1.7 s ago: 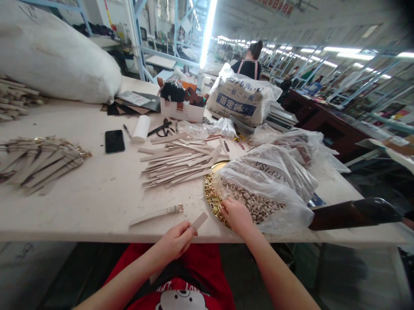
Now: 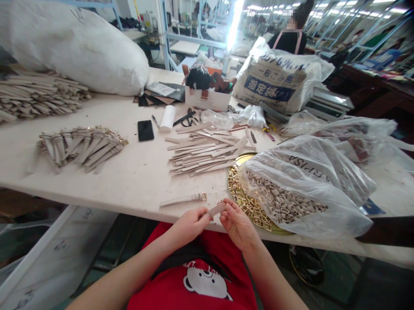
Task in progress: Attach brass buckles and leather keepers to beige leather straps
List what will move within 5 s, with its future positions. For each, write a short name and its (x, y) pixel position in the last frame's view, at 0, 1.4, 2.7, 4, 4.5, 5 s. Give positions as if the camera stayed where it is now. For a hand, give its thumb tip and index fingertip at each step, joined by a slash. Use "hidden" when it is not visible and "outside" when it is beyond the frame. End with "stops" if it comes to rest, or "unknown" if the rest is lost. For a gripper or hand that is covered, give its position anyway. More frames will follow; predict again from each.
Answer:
beige leather strap: (206, 217) (208, 218) (208, 218) (218, 210) (204, 221) (205, 221)
small brass buckle: (223, 204) (212, 215) (210, 214) hidden (213, 215) (212, 218)
left hand: (210, 216)/(210, 224) (216, 216)/(212, 223) (213, 217)/(208, 226) (221, 208)/(219, 215) (209, 220)/(215, 213) (212, 223)/(206, 215)
right hand: (227, 206)/(227, 201) (221, 211)/(218, 216) (215, 218)/(217, 220) (233, 205)/(232, 206) (219, 215)/(219, 218) (216, 218)/(210, 221)

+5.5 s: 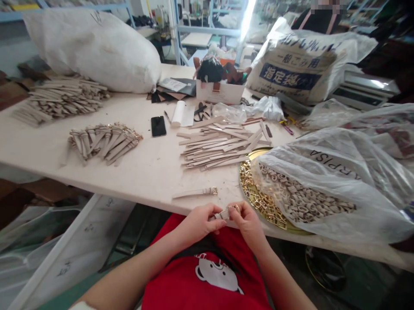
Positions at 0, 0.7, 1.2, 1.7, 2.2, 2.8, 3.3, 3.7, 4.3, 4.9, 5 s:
beige leather strap: (219, 216) (217, 225) (216, 226) (214, 222) (211, 202) (205, 192) (195, 192) stops
beige leather strap: hidden hidden hidden hidden hidden (233, 158) (248, 211) (226, 215) (221, 228) (232, 210) (236, 208)
small brass buckle: (236, 208) (235, 225) (234, 227) (234, 221) (226, 201) (217, 190) stops
small beige leather keeper: hidden hidden hidden hidden hidden hidden hidden hidden hidden (278, 196) (266, 197)
left hand: (225, 222)/(224, 217) (226, 228)/(224, 228) (222, 229)/(224, 229) (221, 221)/(220, 222) (220, 205)/(218, 200) (228, 163)/(228, 165) (236, 194)/(239, 195) (243, 197)/(244, 202) (238, 212)/(244, 211) (247, 206)/(245, 217) (248, 205)/(245, 215)
right hand: (231, 207)/(236, 214) (229, 224)/(225, 224) (227, 225)/(222, 221) (227, 218)/(222, 215) (222, 198)/(216, 194) (223, 193)/(219, 190) (243, 184)/(229, 193) (236, 204)/(234, 214) (293, 203)/(295, 205) (278, 198)/(281, 202) (265, 200)/(267, 200)

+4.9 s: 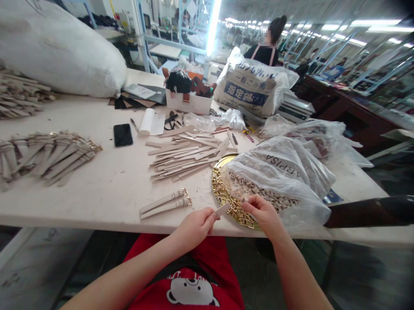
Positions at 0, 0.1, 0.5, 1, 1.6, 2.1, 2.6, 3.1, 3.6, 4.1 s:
beige leather strap: (204, 222) (208, 220) (201, 223) (195, 230) (193, 226) (186, 228) (191, 230) (193, 226) (191, 228) (196, 228)
small brass buckle: hidden hidden hidden hidden (210, 208) (202, 216) (209, 212) (195, 222) stops
small beige leather keeper: (245, 201) (234, 204) (208, 220) hidden hidden hidden hidden hidden hidden hidden
left hand: (217, 216)/(217, 227) (218, 215)/(217, 224) (210, 220)/(208, 220) (205, 217)/(204, 231) (211, 214)/(209, 213) (203, 218)/(204, 218) (199, 223)/(198, 233) (197, 228)/(198, 228) (200, 223)/(197, 231) (201, 227)/(198, 233)
right hand: (244, 203)/(247, 206) (233, 207)/(235, 206) (204, 227)/(208, 225) (227, 199)/(226, 198) (212, 206)/(213, 207) (206, 223)/(203, 223) (212, 212)/(212, 208) (199, 222)/(200, 223) (203, 219)/(203, 225) (202, 225)/(201, 224)

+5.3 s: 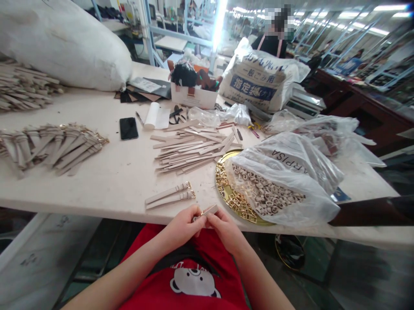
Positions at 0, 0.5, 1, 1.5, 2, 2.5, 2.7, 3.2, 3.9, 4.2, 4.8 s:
beige leather strap: (199, 217) (199, 215) (199, 218) (199, 217) (203, 210) (199, 210) (200, 202) (199, 211) (196, 211) (198, 215) (196, 217)
small beige leather keeper: hidden hidden hidden hidden hidden (251, 174) (224, 192) (207, 205) (202, 214) hidden hidden
left hand: (206, 219)/(200, 225) (206, 216)/(201, 222) (205, 217)/(202, 225) (208, 218)/(203, 226) (210, 212)/(209, 213) (207, 210)/(203, 216) (207, 201)/(205, 207) (203, 210)/(200, 219) (199, 214)/(197, 208) (200, 215)/(195, 212) (196, 223)/(202, 210)
right hand: (207, 215)/(205, 217) (207, 212)/(207, 214) (210, 213)/(207, 215) (208, 214)/(210, 215) (236, 191)/(232, 189) (248, 175)/(248, 176) (227, 189)/(225, 189) (209, 205)/(205, 202) (206, 209)/(204, 211) (204, 214)/(203, 216) (201, 213)/(199, 218)

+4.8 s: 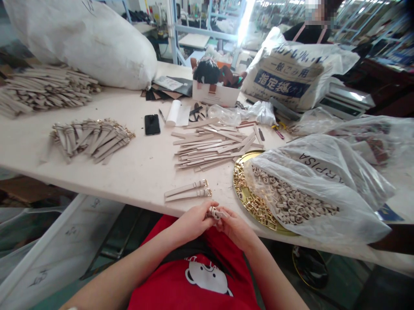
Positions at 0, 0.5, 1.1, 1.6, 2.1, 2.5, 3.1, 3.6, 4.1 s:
beige leather strap: (188, 195) (188, 195) (188, 195) (188, 195) (188, 195) (188, 195) (89, 136) hidden hidden
beige leather strap with brass buckle: (186, 188) (186, 188) (186, 188) (186, 188) (186, 188) (190, 186) (88, 134) hidden hidden
beige leather strap: (213, 214) (213, 218) (208, 219) (208, 220) (209, 212) (191, 191) (88, 135) hidden hidden
small brass buckle: (214, 211) (224, 211) (218, 217) (219, 216) (219, 208) (204, 186) hidden hidden hidden
left hand: (213, 220)/(220, 209) (214, 226)/(220, 210) (211, 226)/(217, 219) (208, 220)/(213, 206) (210, 216)/(216, 201) (192, 197)/(196, 185) (99, 136)/(101, 130) (131, 138)/(132, 131) (205, 151)/(205, 153)
right hand: (220, 211)/(217, 215) (218, 216)/(226, 219) (216, 220)/(214, 215) (213, 221)/(212, 216) (217, 211)/(214, 205) (208, 186)/(206, 186) unknown

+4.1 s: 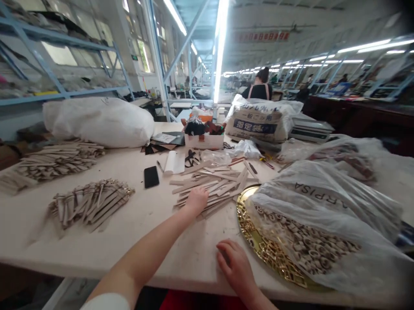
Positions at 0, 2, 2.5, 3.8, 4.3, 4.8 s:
beige leather strap: hidden (218, 257) (222, 271) (208, 260) (218, 286) (215, 282)
small beige leather keeper: hidden hidden (255, 256) (239, 256) (242, 264) hidden
left hand: (206, 197)/(206, 198) (222, 262)/(219, 256) (227, 274)/(225, 260) (212, 258)/(207, 262) (227, 268)/(232, 265) (228, 262)/(228, 270)

